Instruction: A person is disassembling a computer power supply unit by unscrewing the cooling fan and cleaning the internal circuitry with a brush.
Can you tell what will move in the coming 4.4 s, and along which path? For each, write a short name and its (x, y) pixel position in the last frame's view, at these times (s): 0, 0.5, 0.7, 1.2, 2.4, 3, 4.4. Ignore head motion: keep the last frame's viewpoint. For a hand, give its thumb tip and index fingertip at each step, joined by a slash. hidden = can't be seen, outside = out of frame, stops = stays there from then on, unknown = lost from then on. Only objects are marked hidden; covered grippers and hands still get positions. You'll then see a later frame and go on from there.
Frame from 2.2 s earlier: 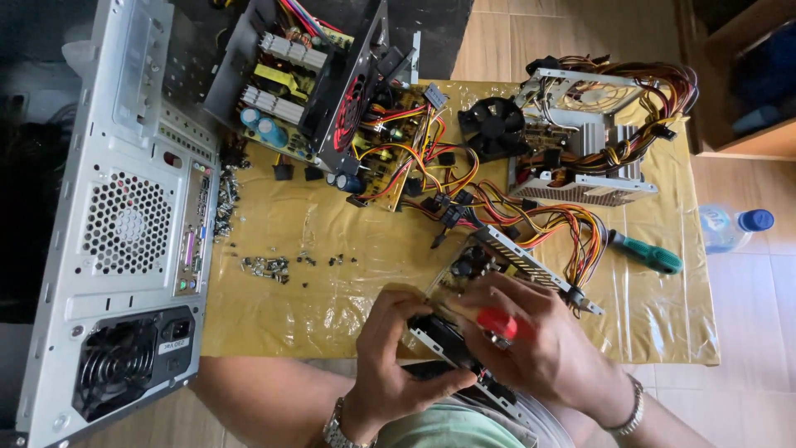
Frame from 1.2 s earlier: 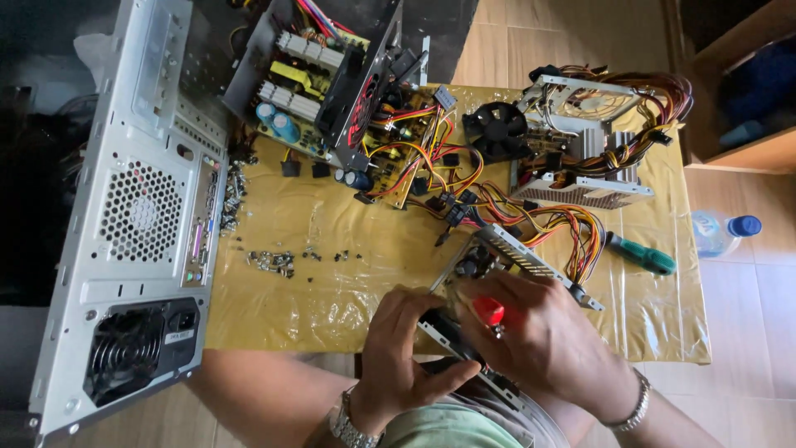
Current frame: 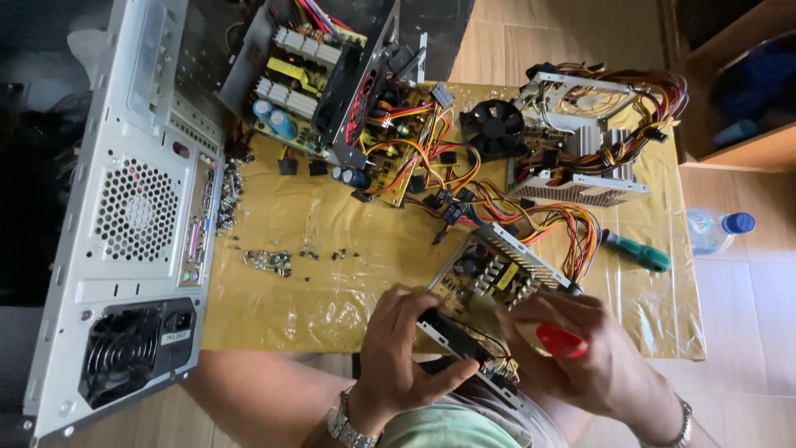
open silver power supply unit with fan: (485, 311) (479, 309) (476, 307) (480, 310) (490, 329) (495, 334) (481, 335)
wooden paintbrush with red tip: (529, 330) (548, 290) (540, 297) (530, 308) (592, 357) (644, 366) (596, 355)
left hand: (475, 360)/(442, 304) (475, 361)/(440, 303) (472, 359)/(438, 302) (478, 374)/(441, 299) (460, 383)/(475, 376) (472, 394)/(492, 377) (449, 393)/(461, 383)
right hand: (511, 338)/(507, 322) (511, 296)/(527, 299) (501, 299)/(522, 306) (501, 307)/(516, 301) (567, 354)/(567, 340) (585, 360)/(595, 352) (539, 344)/(548, 324)

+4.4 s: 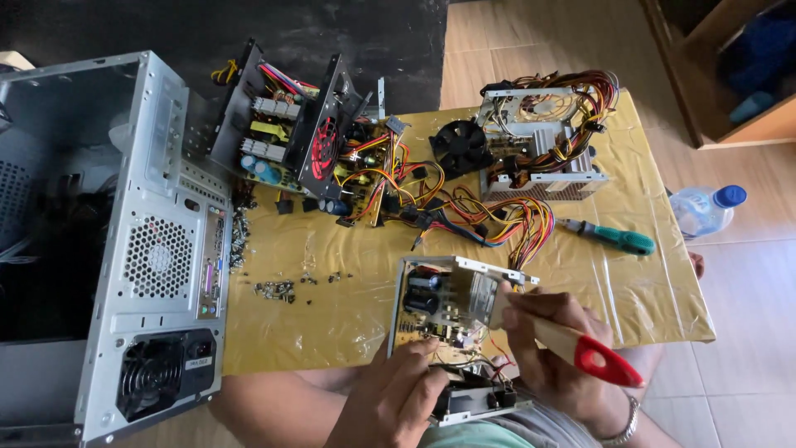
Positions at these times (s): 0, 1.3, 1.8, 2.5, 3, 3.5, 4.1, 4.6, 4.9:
open silver power supply unit with fan: (455, 333) (439, 322) (429, 319) (432, 317) (441, 319) (444, 323) (449, 331) (455, 330) (454, 327)
wooden paintbrush with red tip: (553, 336) (514, 330) (549, 312) (565, 315) (539, 370) (537, 368) (591, 395) (500, 399) (490, 394)
left hand: (434, 390)/(438, 377) (424, 395)/(413, 361) (410, 373)/(385, 350) (402, 369)/(395, 355) (414, 372)/(416, 361) (411, 374)/(413, 371) (413, 373)/(419, 376) (431, 378)/(433, 380) (438, 383)/(435, 384)
right hand: (503, 334)/(507, 314) (488, 324)/(496, 314) (517, 312)/(514, 301) (533, 329)/(527, 324) (514, 374)/(524, 365) (517, 372)/(526, 365) (569, 410)/(554, 391) (484, 406)/(476, 384) (470, 393)/(469, 384)

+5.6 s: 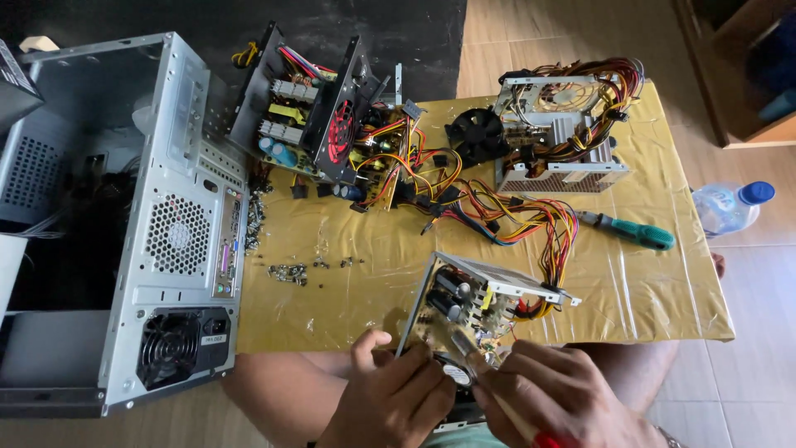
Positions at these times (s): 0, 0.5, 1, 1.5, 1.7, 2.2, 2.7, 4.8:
open silver power supply unit with fan: (468, 326) (466, 337) (463, 337) (456, 345) (455, 332) (458, 316) (459, 316) (448, 283)
wooden paintbrush with red tip: (504, 401) (579, 365) (533, 371) (521, 368) (530, 371) (609, 284) (590, 274) (590, 274)
green-handled screwdriver: (624, 229) (624, 229) (624, 229) (624, 229) (624, 229) (624, 229) (624, 229) (673, 386)
left hand: (446, 376)/(450, 375) (444, 366)/(443, 374) (441, 370)/(443, 376) (447, 382)/(442, 386) (436, 375)/(438, 373) (446, 377)/(430, 350) (470, 379)/(457, 355) (507, 300)/(518, 255)
right hand: (482, 382)/(488, 389) (556, 384)/(563, 353) (515, 350)/(527, 352) (502, 349)/(511, 342) (504, 370)/(514, 359) (657, 285)/(640, 278) (637, 288)/(663, 262) (649, 389)/(682, 370)

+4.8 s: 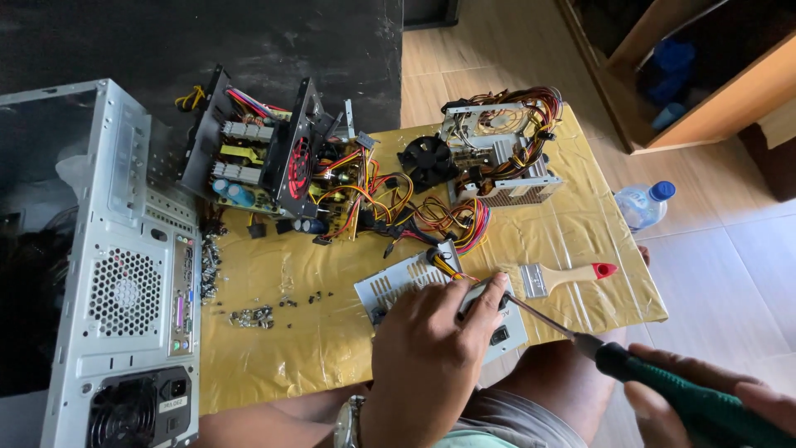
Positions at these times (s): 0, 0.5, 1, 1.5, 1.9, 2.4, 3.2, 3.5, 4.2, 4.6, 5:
open silver power supply unit with fan: (435, 305) (432, 302) (443, 311) (444, 307) (444, 306) (443, 307) (447, 306) (450, 304) (454, 303) (460, 305) (461, 307)
green-handled screwdriver: (647, 377) (666, 366) (695, 357) (697, 343) (706, 319) (702, 313) (717, 312) (754, 293) outside outside (783, 360)
left hand: (493, 315)/(500, 271) (496, 318)/(507, 276) (491, 309)/(509, 275) (495, 301)/(505, 270) (495, 299)/(503, 268) (493, 299)/(504, 268) (493, 299)/(509, 269) (493, 297)/(508, 265) (496, 292)/(509, 264) (497, 295)/(513, 268) (502, 295)/(511, 269)
right hand: (626, 383)/(651, 360) (657, 364)/(675, 317) (729, 335)/(766, 318) (703, 373)/(770, 322) (719, 373)/outside (723, 355)/(783, 302) (687, 337)/(790, 281) (705, 302)/(792, 247) (705, 329)/(772, 239) (694, 344)/(779, 278) (645, 348)/(742, 302)

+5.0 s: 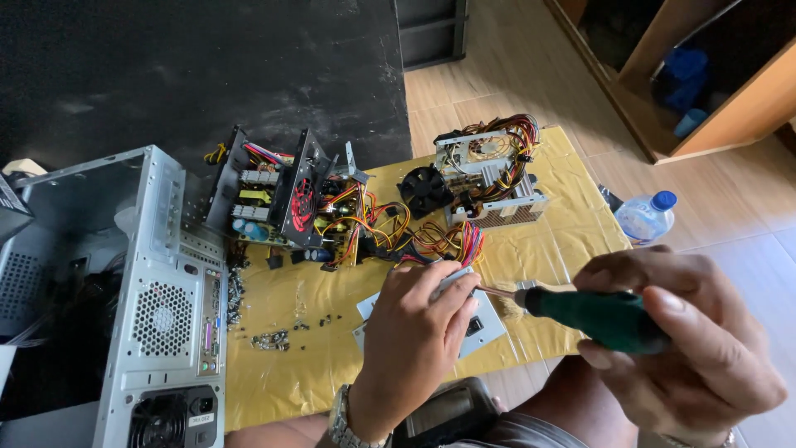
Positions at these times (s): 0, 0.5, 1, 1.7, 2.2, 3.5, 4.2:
open silver power supply unit with fan: (435, 315) (436, 317) (438, 318) (443, 321) (412, 337) (440, 318) (436, 313)
green-handled screwdriver: (576, 311) (562, 316) (565, 297) (648, 331) (501, 344) (593, 362) (534, 338)
left hand: (472, 302)/(476, 277) (474, 303)/(478, 278) (478, 299)/(481, 279) (480, 292)/(479, 287) (364, 298)/(362, 284) (468, 357)/(441, 304) (469, 355)/(444, 304)
right hand: (592, 337)/(651, 283) (589, 372)/(632, 312) (568, 340)/(616, 265) (595, 340)/(665, 305) (452, 360)/(479, 303) (596, 381)/(620, 346) (559, 364)/(540, 310)

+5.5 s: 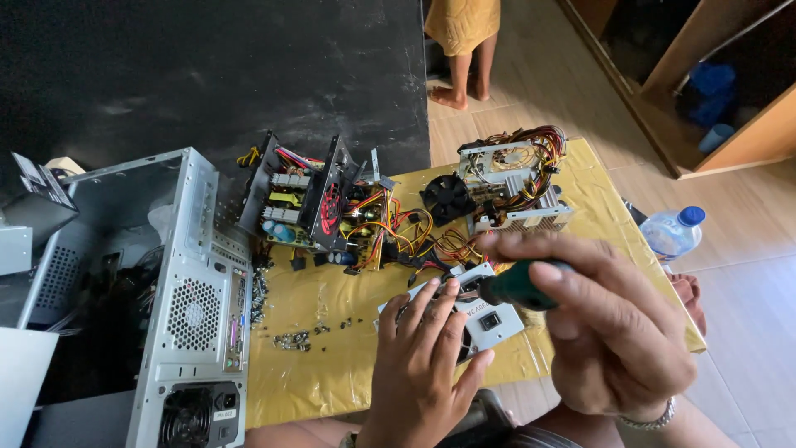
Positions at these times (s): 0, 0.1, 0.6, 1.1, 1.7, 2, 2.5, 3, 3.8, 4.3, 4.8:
green-handled screwdriver: (516, 286) (518, 285) (516, 278) (514, 271) (527, 277) (531, 272) (537, 281) (531, 276) (524, 274) (535, 265) (572, 305)
left hand: (491, 351)/(465, 308) (495, 349)/(464, 307) (472, 309)/(461, 285) (470, 309)/(461, 286) (471, 311)/(462, 289) (472, 309)/(463, 289) (473, 310)/(463, 290) (469, 307)/(461, 291) (465, 303)/(462, 289) (466, 305)/(462, 290) (462, 312)/(462, 300)
right hand: (549, 312)/(536, 270) (549, 318)/(542, 258) (539, 300)/(537, 251) (540, 292)/(544, 238) (513, 296)/(558, 245) (518, 288)/(573, 226) (529, 310)/(578, 237) (535, 321)/(570, 229) (537, 303)/(557, 255) (549, 296)/(589, 232) (537, 306)/(553, 259)

